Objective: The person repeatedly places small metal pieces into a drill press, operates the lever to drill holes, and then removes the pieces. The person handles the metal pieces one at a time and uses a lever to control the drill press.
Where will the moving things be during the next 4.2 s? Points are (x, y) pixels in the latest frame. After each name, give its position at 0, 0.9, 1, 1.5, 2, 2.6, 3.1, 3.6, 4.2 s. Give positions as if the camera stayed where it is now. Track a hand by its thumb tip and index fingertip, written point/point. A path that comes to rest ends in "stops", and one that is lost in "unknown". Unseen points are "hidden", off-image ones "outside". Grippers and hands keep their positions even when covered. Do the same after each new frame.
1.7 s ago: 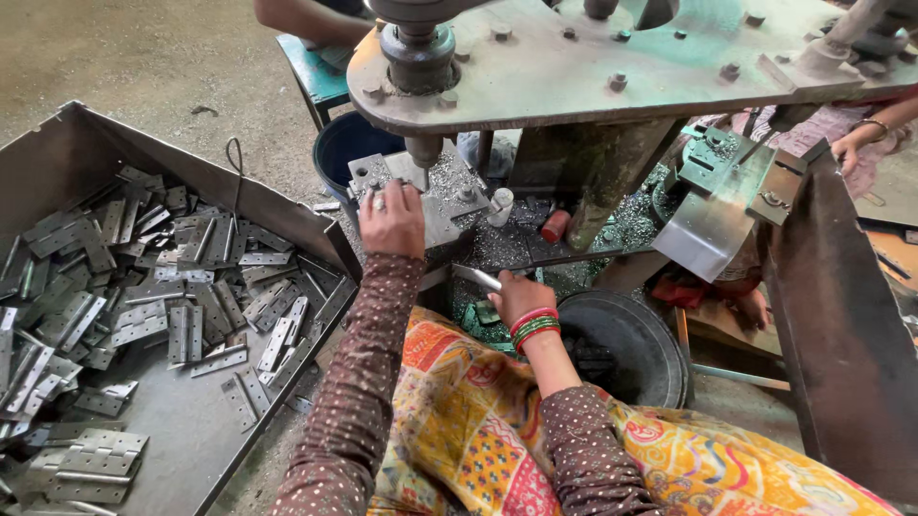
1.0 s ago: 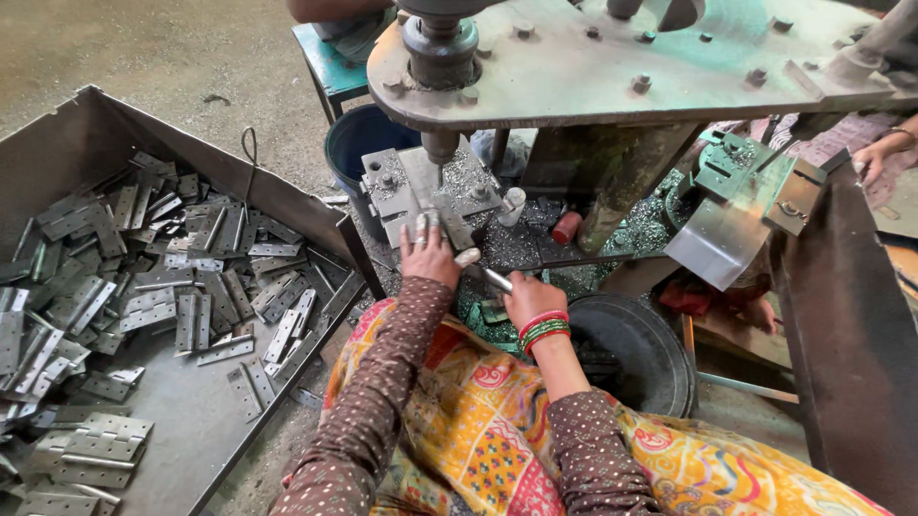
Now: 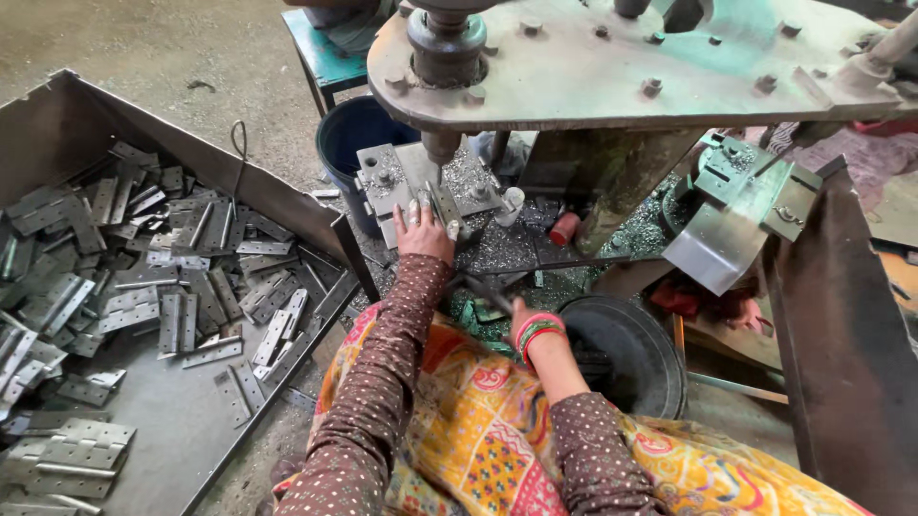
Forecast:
metal drill press lever: (493, 295) (491, 297) (497, 286) (492, 297) (500, 292) (497, 269) (496, 272) (491, 277) (488, 276)
steel hinge: (429, 204) (423, 187) (427, 185) (417, 181) (416, 159) (422, 165) stops
steel hinge: (277, 335) (277, 335) (277, 335) (277, 335) (277, 335) (283, 315) (259, 319) (320, 183) (418, 210)
left hand: (441, 227)/(433, 220) (439, 221)/(437, 221) (436, 221)/(433, 222) (432, 218)/(432, 217) (441, 214)/(437, 206) (292, 329)/(269, 315) (281, 328)/(266, 323) (313, 212)/(298, 191) (404, 233)/(412, 219)
right hand: (509, 308)/(525, 313) (511, 297)/(522, 316) (511, 295)/(525, 301) (509, 306)/(526, 303) (520, 310)/(531, 343) (511, 288)/(531, 279) (508, 293)/(526, 282) (502, 298)/(518, 285) (496, 296)/(513, 285)

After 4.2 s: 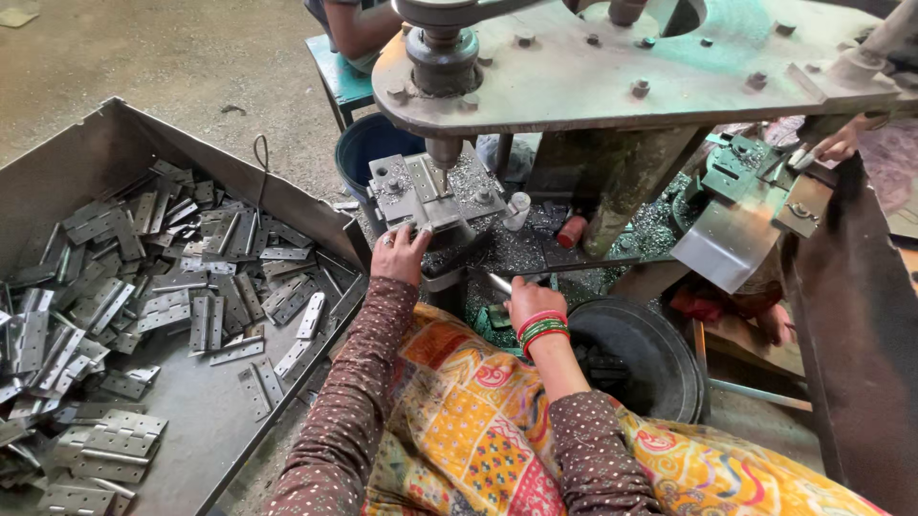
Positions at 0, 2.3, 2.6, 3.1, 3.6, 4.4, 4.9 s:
metal drill press lever: (498, 282) hidden hidden (498, 278) (519, 283) (515, 315) (516, 319)
steel hinge: (426, 218) hidden hidden (473, 239) (471, 229) (461, 206) (459, 200)
left hand: (416, 241)/(424, 228) (562, 292)/(572, 275) unknown

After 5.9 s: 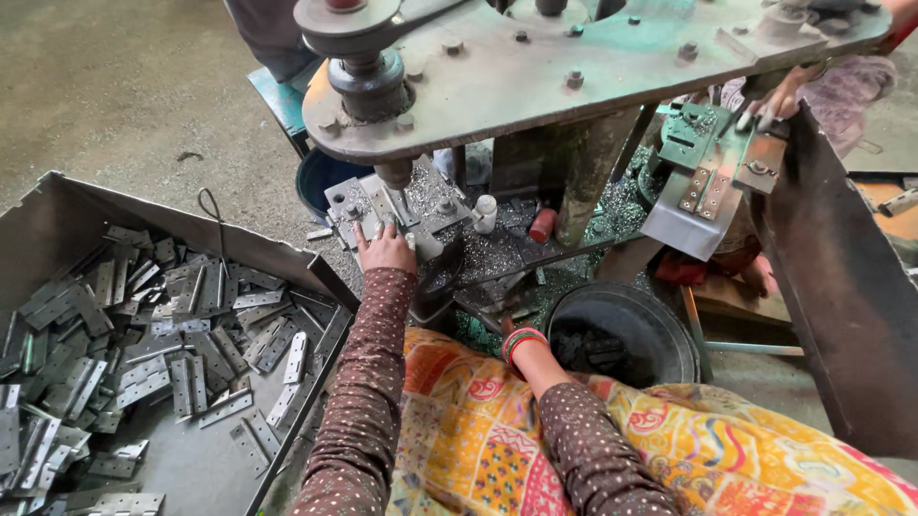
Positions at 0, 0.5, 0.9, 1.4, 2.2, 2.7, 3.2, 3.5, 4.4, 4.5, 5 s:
metal drill press lever: (485, 317) (481, 304) (484, 305) (467, 289) (475, 287) (483, 309) (484, 295) (487, 311) stops
steel hinge: (389, 209) (385, 202) (384, 203) (408, 241) (408, 243) (400, 224) (408, 227) (403, 224) (393, 212) (391, 210) (388, 201)
left hand: (405, 248)/(403, 248) (403, 241)/(401, 241) (403, 239)/(402, 235) (418, 258)/(412, 251) (431, 276)/(409, 261) (413, 245)/(406, 231) (417, 257)/(414, 250) (417, 253)/(412, 247) (409, 244)/(408, 245) (410, 243)/(409, 240) (406, 228)/(406, 224)
right hand: (502, 330)/(514, 333) (496, 308)/(510, 320) (491, 318)/(507, 314) (475, 298)/(497, 290) (476, 296)/(496, 292) (503, 310)/(524, 312) (501, 320)/(514, 308) (503, 310)/(519, 315) (503, 321)/(519, 310) (506, 318)/(527, 317) (504, 327)/(517, 319)

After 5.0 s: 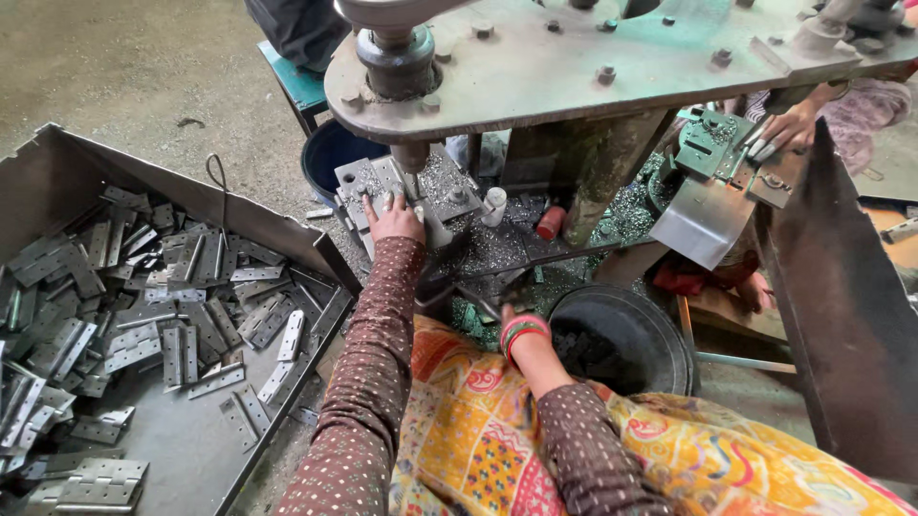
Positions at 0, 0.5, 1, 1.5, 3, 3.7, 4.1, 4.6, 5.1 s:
metal drill press lever: (483, 305) (480, 283) (476, 272) (470, 274) (461, 283) (476, 297) (473, 308) (474, 293) (474, 311)
steel hinge: (394, 186) (376, 184) (376, 184) (376, 184) (376, 184) hidden hidden hidden hidden
steel hinge: (207, 334) (207, 334) (207, 334) (224, 346) (399, 232) (391, 223) (387, 215) (381, 192) (379, 202)
steel hinge: (179, 355) (179, 355) (173, 331) (173, 342) stops
left hand: (410, 215)/(409, 211) (335, 310)/(326, 301) (222, 338)/(167, 336) (249, 361)/(216, 363) (417, 249)/(404, 239) (404, 240)/(399, 230) (403, 240)/(401, 235) (403, 231)/(403, 228) (395, 224)/(399, 223)
right hand: (500, 321)/(513, 314) (488, 305)/(508, 290) (488, 285)/(506, 279) (485, 287)/(500, 281) (476, 299)/(487, 289) (490, 310)/(512, 312) (492, 317)/(508, 318) (492, 313)/(512, 329) (491, 307)/(508, 324)

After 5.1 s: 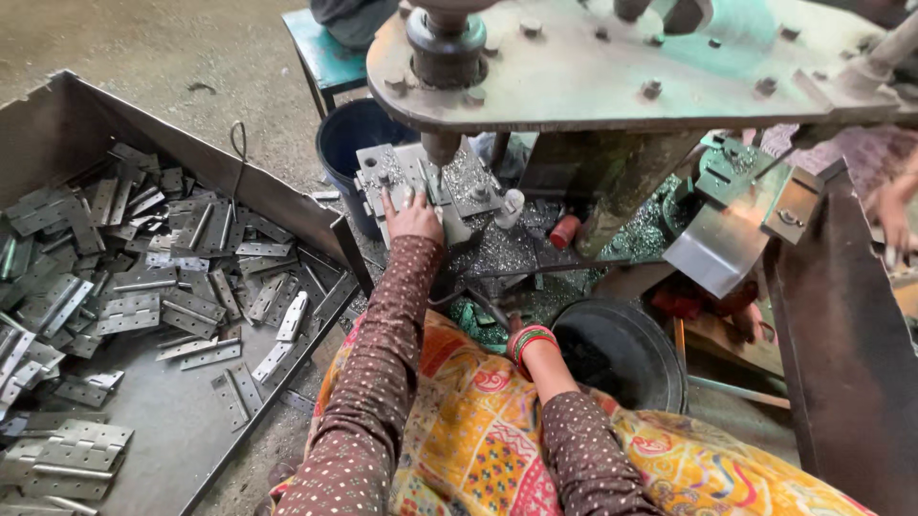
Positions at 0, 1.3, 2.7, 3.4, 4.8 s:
metal drill press lever: (492, 308) (497, 279) (497, 307) (497, 298) (501, 274)
steel hinge: (420, 186) (462, 236) (435, 203) (430, 187) (422, 165)
left hand: (430, 211)/(432, 211) (455, 241)/(448, 234) (445, 232)/(439, 228) (443, 219)/(439, 218) (326, 281)/(306, 270)
right hand: (511, 306)/(524, 325) (505, 297)/(522, 287) (519, 328)/(520, 318) (516, 320)/(525, 306) (513, 294)/(535, 287)

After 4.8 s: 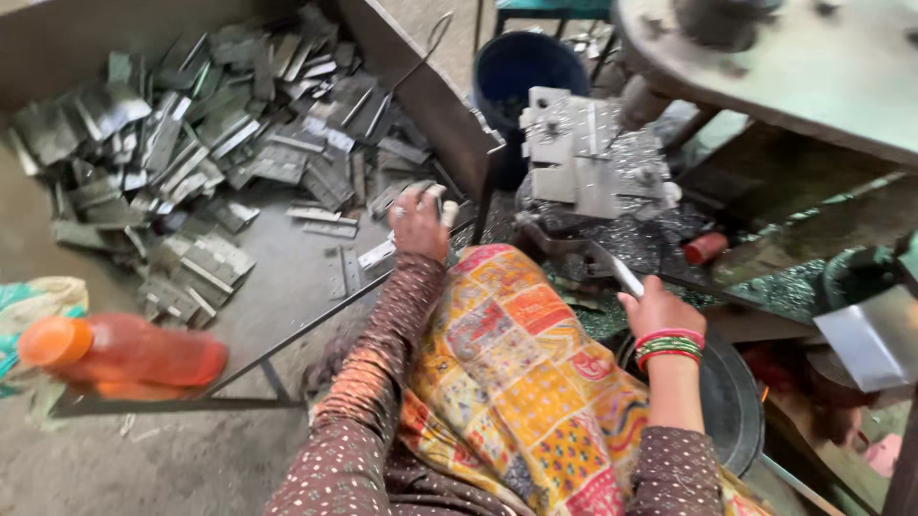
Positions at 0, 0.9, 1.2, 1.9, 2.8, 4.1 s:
metal drill press lever: (621, 272) (627, 276) (618, 277) (616, 273) (594, 295) (602, 283)
steel hinge: (328, 183) (344, 185) (393, 184) (591, 190) (597, 169) (593, 138)
left hand: (451, 209)/(437, 192) (351, 210)/(319, 200) (389, 203)/(364, 181) (587, 229)/(577, 213) (586, 198)/(582, 186) (584, 181)/(574, 185)
right hand: (626, 298)/(652, 300) (637, 296)/(655, 301) (629, 300)/(647, 303) (627, 298)/(642, 296) (611, 312)/(618, 324) (611, 314)/(624, 315)

